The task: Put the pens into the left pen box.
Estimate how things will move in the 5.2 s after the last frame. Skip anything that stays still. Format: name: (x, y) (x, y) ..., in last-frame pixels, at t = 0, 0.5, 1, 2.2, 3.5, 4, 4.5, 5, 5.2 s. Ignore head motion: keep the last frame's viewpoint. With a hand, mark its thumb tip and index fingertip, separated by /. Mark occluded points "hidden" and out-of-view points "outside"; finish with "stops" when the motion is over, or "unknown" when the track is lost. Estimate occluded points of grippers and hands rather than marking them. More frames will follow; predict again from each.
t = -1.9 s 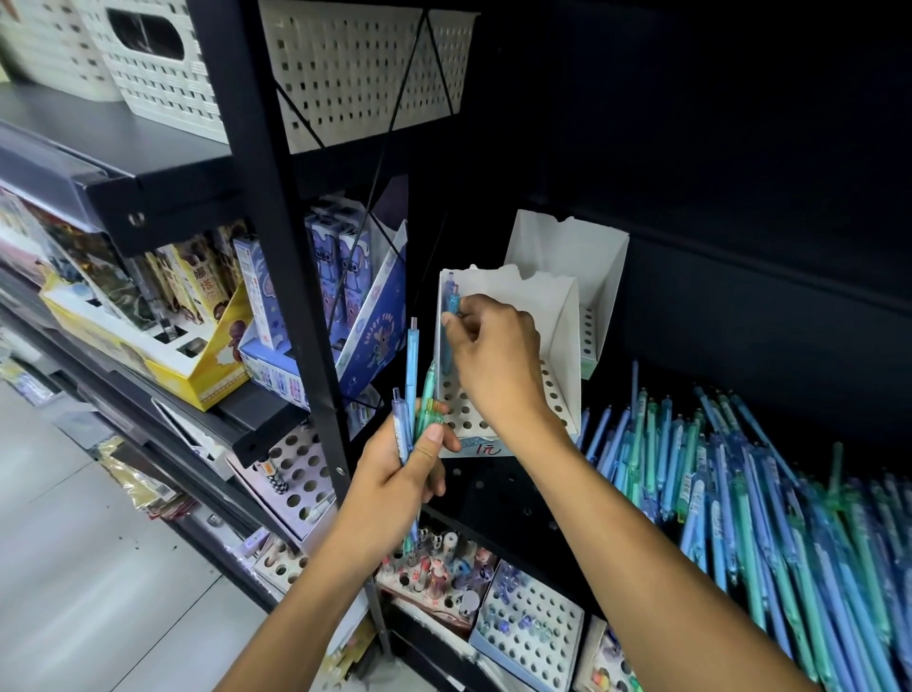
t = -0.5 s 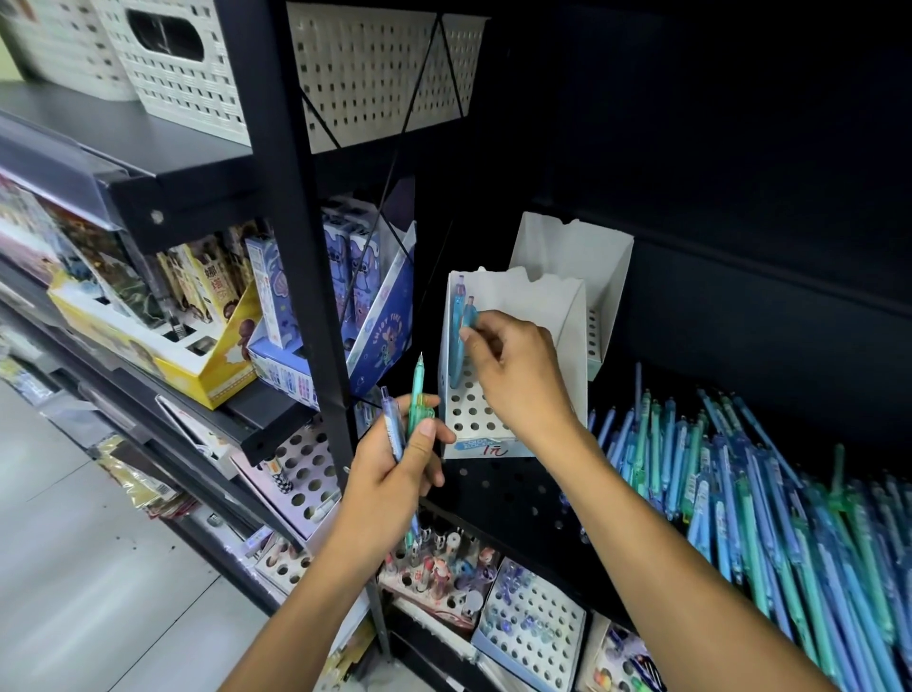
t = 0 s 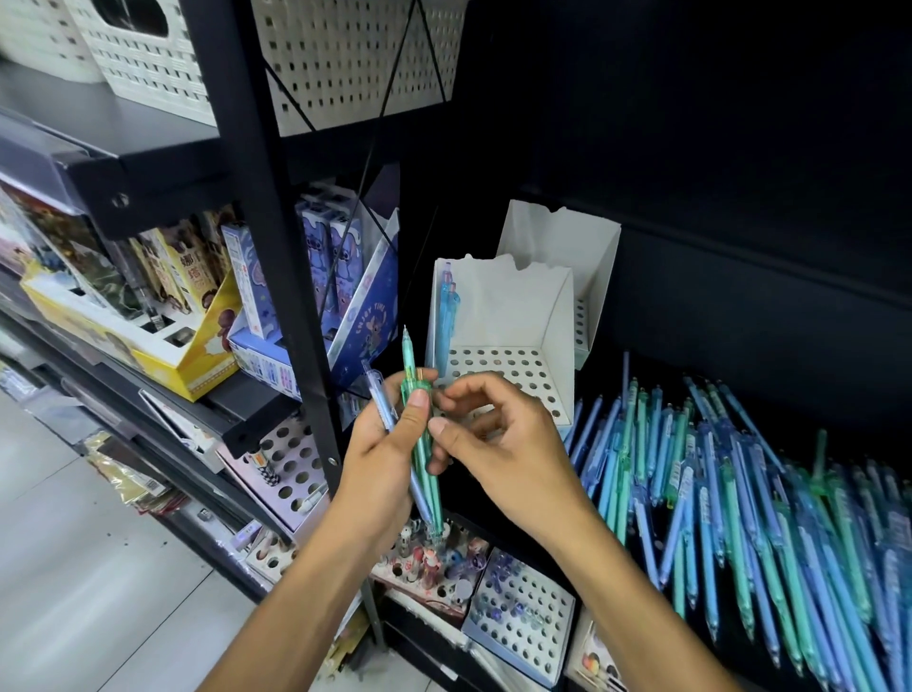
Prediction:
green pen: (425, 449) (428, 456) (479, 335) (451, 333) hidden hidden hidden hidden hidden
green pen: (412, 385) (416, 384) (396, 392) (439, 374) (448, 350) (451, 328) (451, 328) hidden hidden
green pen: hidden hidden (402, 464) (418, 447) (399, 432) (425, 427) (522, 329) (449, 337) (451, 339)
periwinkle blue pen: (399, 442) (398, 435) (381, 437) (394, 437) (381, 432) (402, 430) (393, 383) (406, 389) (408, 393)
left hand: (428, 393)/(448, 379) (421, 388)/(448, 382) (401, 391)/(422, 384) (411, 380)/(443, 365) (399, 375)/(428, 372) (425, 381)/(457, 366) (413, 366)/(445, 355) (425, 380)/(451, 368) (425, 384)/(451, 373)
right hand: (436, 424)/(434, 399) (434, 414)/(430, 412) (500, 320)/(496, 312) (459, 419)/(460, 418) (434, 339)/(466, 364) (427, 431)/(432, 411) (496, 340)/(505, 341) (431, 366)/(442, 363) (433, 373)/(446, 373)

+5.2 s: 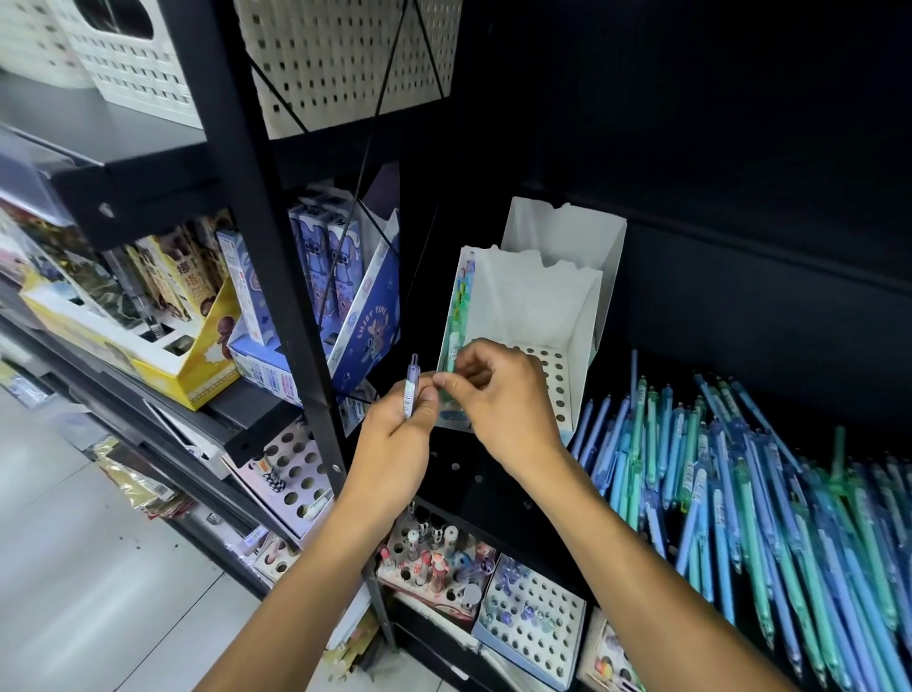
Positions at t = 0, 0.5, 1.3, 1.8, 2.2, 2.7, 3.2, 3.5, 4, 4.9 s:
white perforated pen box: (520, 345) (525, 354) (525, 354) (524, 353) (523, 358) (510, 363) stops
periwinkle blue pen: (410, 399) (404, 412) (569, 311) (502, 294) (488, 309) (517, 321) hidden hidden hidden hidden
left hand: (428, 389)/(455, 377) (428, 356)/(452, 336) (480, 399)/(452, 335) (479, 412)/(462, 343) (476, 422)/(454, 348) (662, 523)/(673, 490) outside outside outside outside
right hand: (436, 377)/(449, 377) (474, 386)/(474, 385) (553, 329)/(554, 319) (497, 308)/(496, 300) (487, 331)/(482, 326) (701, 430)/(697, 419) outside outside outside outside

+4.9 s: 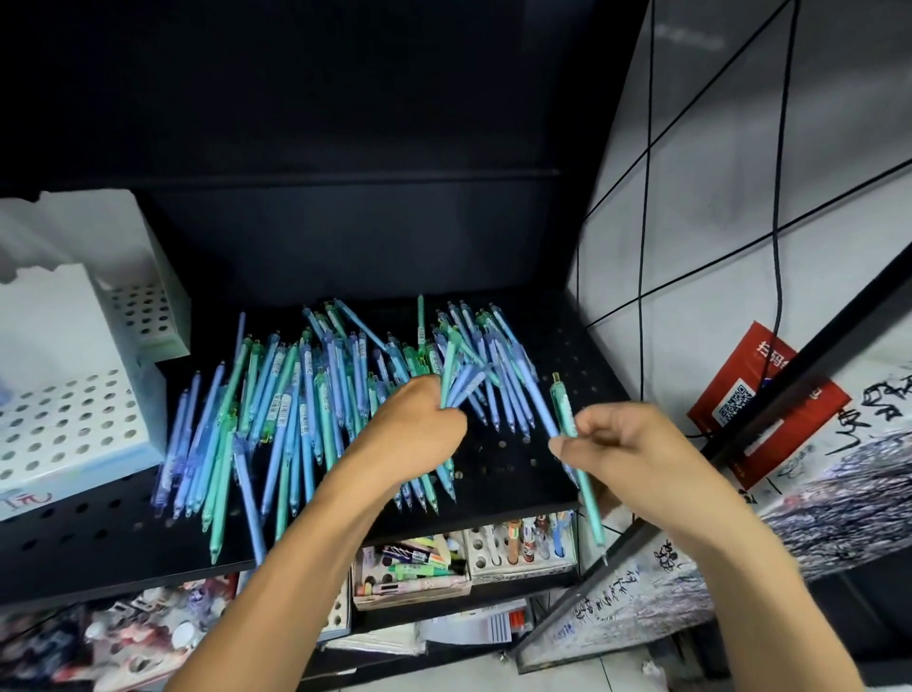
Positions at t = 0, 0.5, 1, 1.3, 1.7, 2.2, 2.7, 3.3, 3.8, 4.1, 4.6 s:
bunch of blue and green pens: (445, 407) (441, 390) (442, 381) (439, 375) (470, 397) (413, 403) (413, 396) (427, 397) (421, 401) (409, 391) (116, 403)
green pen: (577, 459) (477, 384) hidden hidden hidden hidden hidden hidden hidden hidden hidden
small bunch of blue pens: hidden hidden hidden hidden hidden (508, 368) (514, 373) (534, 380) (549, 344) (456, 333) (149, 327)
left hand: (459, 410)/(456, 394) (459, 377)/(470, 371) (470, 345)/(479, 352) (470, 344)/(473, 347) (508, 375)/(505, 376) (444, 336)/(445, 349) (442, 334)/(445, 348) (457, 341)/(458, 349) (459, 345)/(450, 357) (438, 305)/(436, 335) (148, 333)/(176, 337)
right hand: (546, 439)/(579, 467) (459, 362)/(460, 393) (465, 374)/(454, 377) (479, 336)/(481, 321) (429, 295)/(411, 295) (490, 338)/(507, 323) (486, 379)/(511, 349) (509, 381)/(534, 350) (526, 329)/(529, 340) (424, 330)/(411, 325) (158, 357)/(149, 290)

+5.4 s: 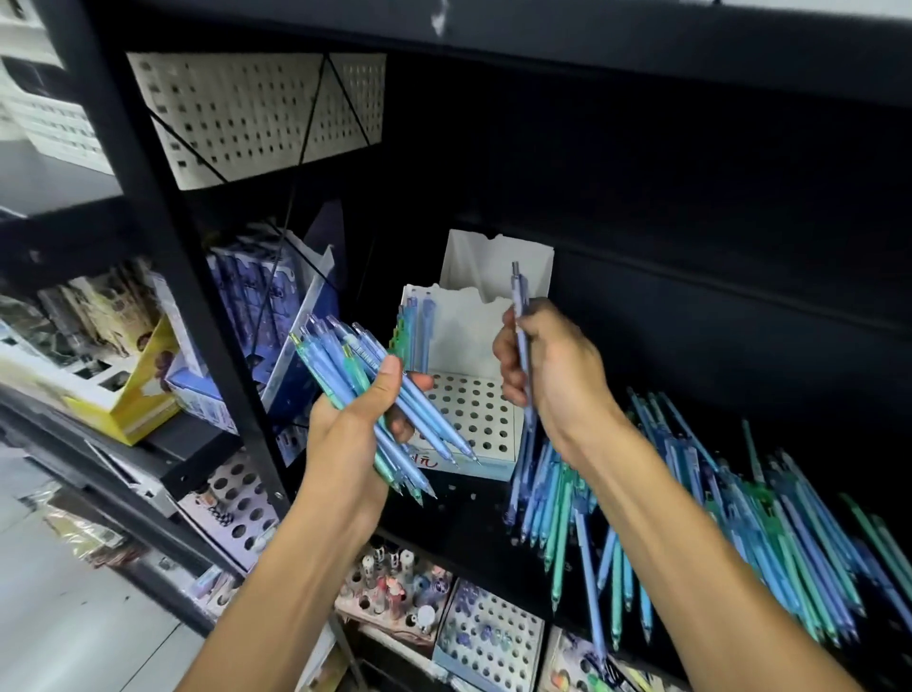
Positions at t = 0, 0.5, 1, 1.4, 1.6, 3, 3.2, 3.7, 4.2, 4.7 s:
bunch of blue and green pens: (373, 407) (341, 418) (342, 416) (340, 418) (345, 419) (329, 428) (328, 431) (330, 433) (336, 426) (342, 437)
periwinkle blue pen: (522, 340) (454, 325) (425, 326) (423, 339) (424, 342) hidden hidden hidden hidden hidden
periwinkle blue pen: hidden hidden hidden hidden hidden (427, 332) (422, 336) (420, 348) (410, 342) (410, 342)
light blue pen: hidden hidden hidden hidden hidden (357, 414) (352, 418) (355, 421) (364, 420) (438, 363)
left hand: (398, 360)/(407, 369) (363, 380)/(370, 387) (364, 379)/(372, 385) (362, 380)/(372, 385) (365, 383)/(374, 388) (360, 381)/(362, 404) (356, 383)/(361, 408) (359, 390)/(360, 409) (374, 391)/(370, 406) (384, 397)/(384, 400)
right hand: (520, 324)/(505, 329) (454, 322)/(453, 317) (427, 323)/(421, 315) (424, 341)/(421, 336) (424, 352)/(419, 354) (419, 350)/(430, 342) (414, 355)/(427, 348) (413, 374)/(422, 370) (383, 417)/(389, 400) (446, 393)/(434, 369)

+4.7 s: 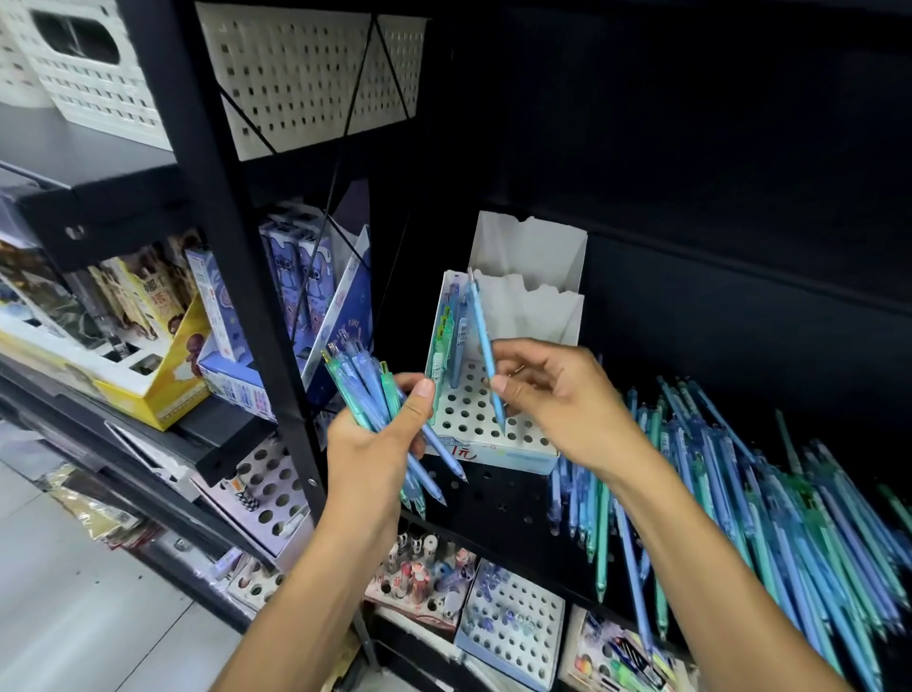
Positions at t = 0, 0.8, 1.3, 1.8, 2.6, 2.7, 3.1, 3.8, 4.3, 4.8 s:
bunch of blue and green pens: (388, 425) (381, 426) (389, 418) (377, 435) (384, 431) (387, 437) (405, 437) (375, 445) (371, 444) (390, 445)
light blue pen: (487, 350) (460, 354) (458, 355) (458, 355) hidden hidden hidden hidden hidden hidden
periwinkle blue pen: (430, 435) (422, 437) (425, 423) (489, 340) (453, 360) (453, 360) hidden hidden hidden hidden
periwinkle blue pen: hidden hidden hidden hidden hidden hidden (430, 448) (486, 360) (457, 368) (457, 367)
left hand: (431, 384)/(429, 388) (422, 386)/(421, 394) (430, 390)/(432, 381) (413, 391)/(414, 397) (410, 374)/(410, 415) (419, 372)/(416, 416) (464, 397)/(443, 415) (429, 407)/(404, 419) (424, 408)/(399, 419) (421, 381)/(426, 420)
right hand: (490, 381)/(481, 356) (445, 385)/(460, 377) (432, 463)/(432, 451) (464, 377)/(476, 375) (423, 458)/(430, 456) (425, 489)/(427, 475) (468, 484)/(457, 482) (456, 389)/(454, 388) (434, 405)/(456, 416) (458, 421)/(461, 424)

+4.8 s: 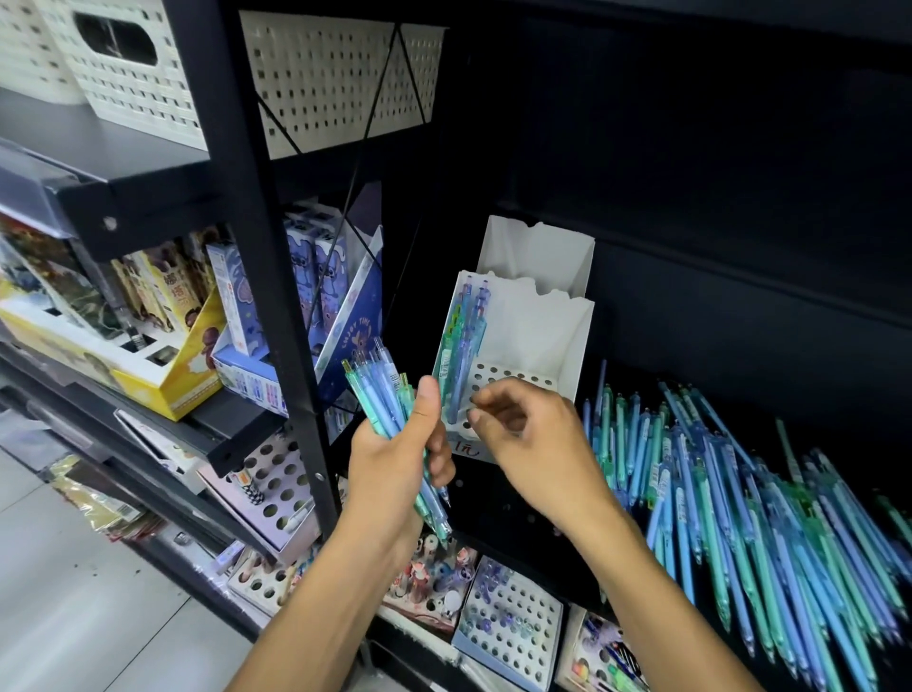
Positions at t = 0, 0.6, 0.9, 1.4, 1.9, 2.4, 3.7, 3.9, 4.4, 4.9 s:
bunch of blue and green pens: (399, 439) (436, 436) (432, 422) (399, 412) (393, 412) (397, 415) (451, 439) (426, 440) (414, 441) (449, 436)
green pen: hidden (483, 484) (487, 465) (513, 308) (499, 318) (493, 321) (502, 329) stops
periwinkle blue pen: hidden hidden hidden hidden hidden hidden (538, 359) (553, 317) (487, 347) (491, 336)
left hand: (431, 378)/(435, 416) (449, 385)/(474, 393) (453, 377)/(478, 382) (414, 372)/(436, 375) (408, 375)/(430, 377) (413, 375)/(435, 379) (487, 406)/(510, 402) (454, 398)/(476, 402) (441, 393)/(459, 407) (477, 426)/(484, 440)
right hand: (465, 418)/(468, 422) (452, 464)/(460, 454) (462, 454)/(470, 451) (518, 315)/(517, 288) (505, 326)/(504, 305) (501, 333)/(493, 311) (543, 336)/(545, 336) (557, 305)/(563, 309) (488, 339)/(489, 342) (456, 405)/(456, 392)

